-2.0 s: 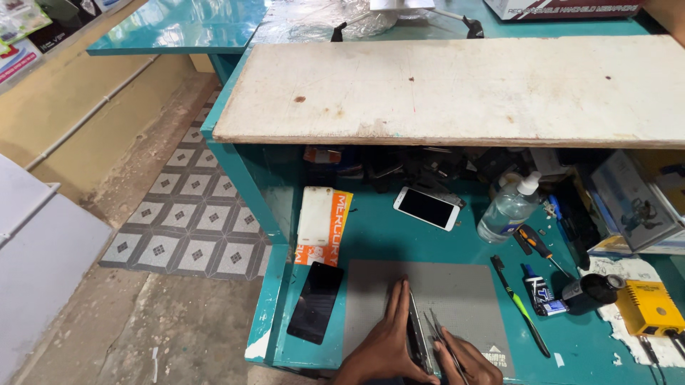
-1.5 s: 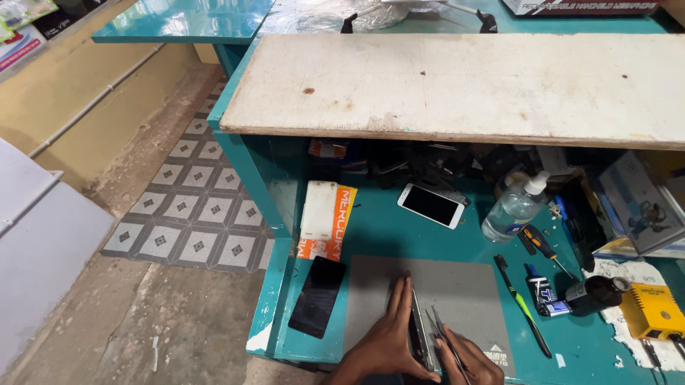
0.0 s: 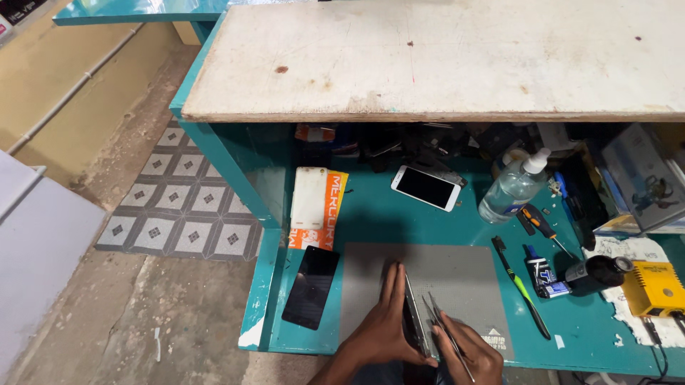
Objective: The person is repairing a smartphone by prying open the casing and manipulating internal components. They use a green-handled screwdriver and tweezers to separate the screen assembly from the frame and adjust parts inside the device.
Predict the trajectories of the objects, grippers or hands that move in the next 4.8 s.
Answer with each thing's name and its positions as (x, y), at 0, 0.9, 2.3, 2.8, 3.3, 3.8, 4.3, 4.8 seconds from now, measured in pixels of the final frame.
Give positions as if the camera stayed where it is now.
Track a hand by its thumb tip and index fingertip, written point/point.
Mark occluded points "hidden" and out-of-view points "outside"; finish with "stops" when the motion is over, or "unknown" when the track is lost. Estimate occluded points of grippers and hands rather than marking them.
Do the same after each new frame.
opened smartphone frame with display: (414, 315) (406, 295) stops
metal tweezers: (449, 337) (452, 338) (446, 350) (448, 351) (450, 342) (447, 324) (434, 296) (438, 289)
left hand: (431, 369)/(395, 266) (424, 353)/(388, 251) (423, 354)/(394, 252) (420, 357)/(395, 251) (422, 357)/(394, 253) (421, 357)/(395, 252) (416, 352)/(393, 253) (421, 358)/(396, 251)
right hand: (437, 332)/(443, 313) (443, 331)/(445, 314) (434, 342)/(434, 323) (432, 335)/(432, 318) (435, 327)/(433, 311) (435, 313)/(431, 295) (427, 291)/(423, 274) (426, 280)/(424, 266)

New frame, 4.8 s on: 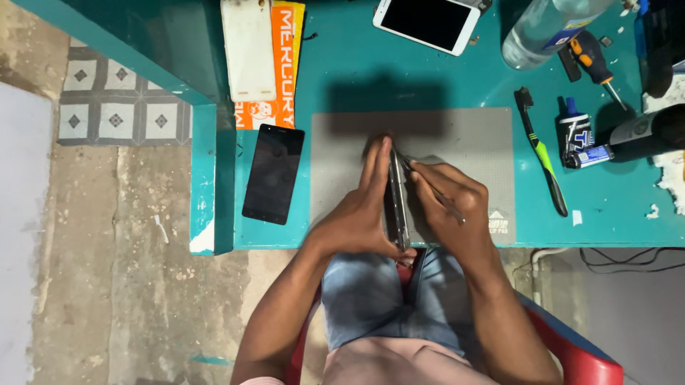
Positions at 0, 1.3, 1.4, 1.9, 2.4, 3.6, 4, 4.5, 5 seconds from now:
metal tweezers: (432, 189) (440, 219) (443, 239) (435, 269) (434, 275) (443, 295) (442, 283) (439, 269) (443, 274)
right hand: (417, 178)/(415, 159) (426, 203)/(426, 190) (428, 221)/(428, 209) (426, 255)/(426, 241) (424, 261)/(424, 246) (426, 276)/(429, 260) (426, 267)/(427, 251) (425, 254)/(423, 237) (428, 257)/(426, 236)

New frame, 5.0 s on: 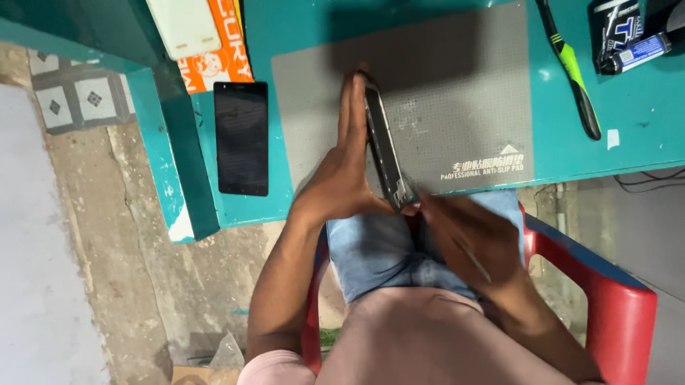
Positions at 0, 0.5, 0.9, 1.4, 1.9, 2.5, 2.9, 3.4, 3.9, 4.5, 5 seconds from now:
metal tweezers: (452, 233) (461, 247) (433, 189) (431, 183) (444, 206) (448, 197) (431, 139) (429, 138) (439, 173) (438, 183) (443, 202)
right hand: (434, 215)/(427, 192) (433, 227)/(433, 204) (415, 194)/(420, 159) (417, 180)/(417, 144) (427, 207)/(425, 172) (432, 195)/(428, 163) (415, 131)/(409, 104) (414, 132)/(410, 104) (423, 175)/(423, 140) (423, 180)/(420, 152) (431, 203)/(426, 172)

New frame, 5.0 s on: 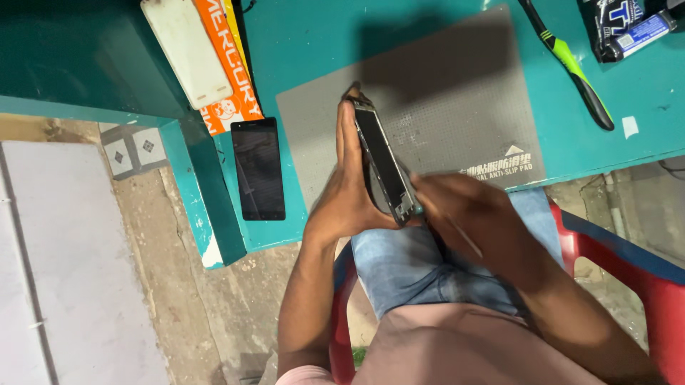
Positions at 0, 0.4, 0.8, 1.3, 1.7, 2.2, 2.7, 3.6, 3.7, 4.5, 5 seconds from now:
metal tweezers: (443, 214) (466, 257) (441, 228) (452, 224) (442, 228) (444, 235) (438, 223) (456, 267) (454, 266) (431, 216) (437, 224)
right hand: (433, 215)/(423, 185) (441, 243)/(435, 221) (427, 224)/(418, 197) (434, 223)/(432, 193) (430, 230)/(425, 198) (435, 228)/(428, 203) (427, 218)/(424, 193) (448, 265)/(453, 219) (447, 267)/(454, 219) (414, 210)/(427, 159) (419, 217)/(431, 166)

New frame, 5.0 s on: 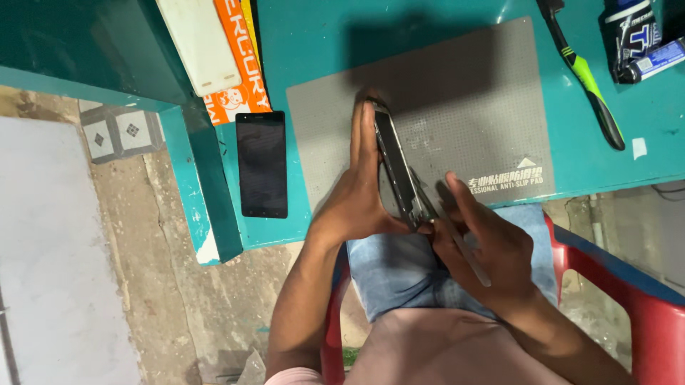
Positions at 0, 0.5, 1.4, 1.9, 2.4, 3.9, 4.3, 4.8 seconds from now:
opened smartphone frame with display: (397, 167) (395, 164) (393, 165) (394, 162) (395, 163) (396, 161) (373, 170) (364, 179)
metal tweezers: (453, 231) (433, 166) (430, 161) (438, 153) (436, 151) (451, 144) (420, 88) (420, 88)
green and black toothbrush: (582, 73) (582, 73) (582, 73) (582, 73) (582, 73) (582, 73) (582, 73) (551, 79)
left hand: (419, 233)/(359, 107) (425, 230)/(352, 107) (423, 231)/(353, 109) (424, 233)/(352, 108) (425, 233)/(350, 107) (432, 235)/(352, 103) (419, 239)/(314, 117) (417, 247)/(291, 131)
right hand: (434, 222)/(452, 172) (419, 164)/(432, 106) (421, 163)/(412, 137) (424, 154)/(420, 132) (422, 151)/(416, 130) (434, 140)/(433, 115) (474, 123)/(457, 81) (563, 92)/(557, 64)

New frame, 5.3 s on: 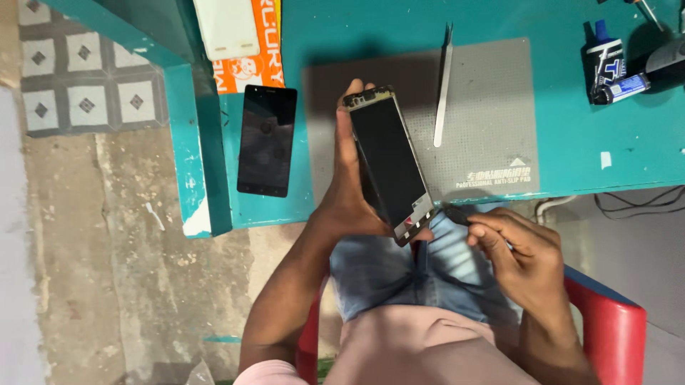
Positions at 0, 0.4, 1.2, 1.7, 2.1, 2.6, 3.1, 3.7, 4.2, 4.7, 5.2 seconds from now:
opened smartphone frame with display: (390, 165) (390, 169) (399, 203) (405, 207) (416, 211) (419, 217) (415, 221) (417, 221) (408, 208) (412, 199) (405, 190)
green and black toothbrush: (487, 233) (487, 243) (469, 218) (469, 206) (474, 244) (541, 147) (523, 135) (526, 146) (534, 172) (494, 173) (513, 146)
left hand: (426, 237)/(339, 102) (425, 251)/(342, 105) (408, 300)/(359, 132) (406, 304)/(372, 132) (401, 303)/(391, 131) (396, 312)/(403, 140) (381, 320)/(412, 143) (381, 319)/(421, 143) (386, 304)/(399, 127) (398, 294)/(397, 127) (394, 287)/(391, 116)
right hand: (475, 226)/(473, 215) (475, 234)/(475, 228) (468, 208)/(456, 214) (470, 196)/(461, 198) (467, 236)/(467, 232) (490, 166)/(505, 152) (467, 197)/(501, 119) (461, 193)/(514, 85) (485, 200)/(511, 180) (440, 220)/(468, 164) (451, 186)/(499, 136)

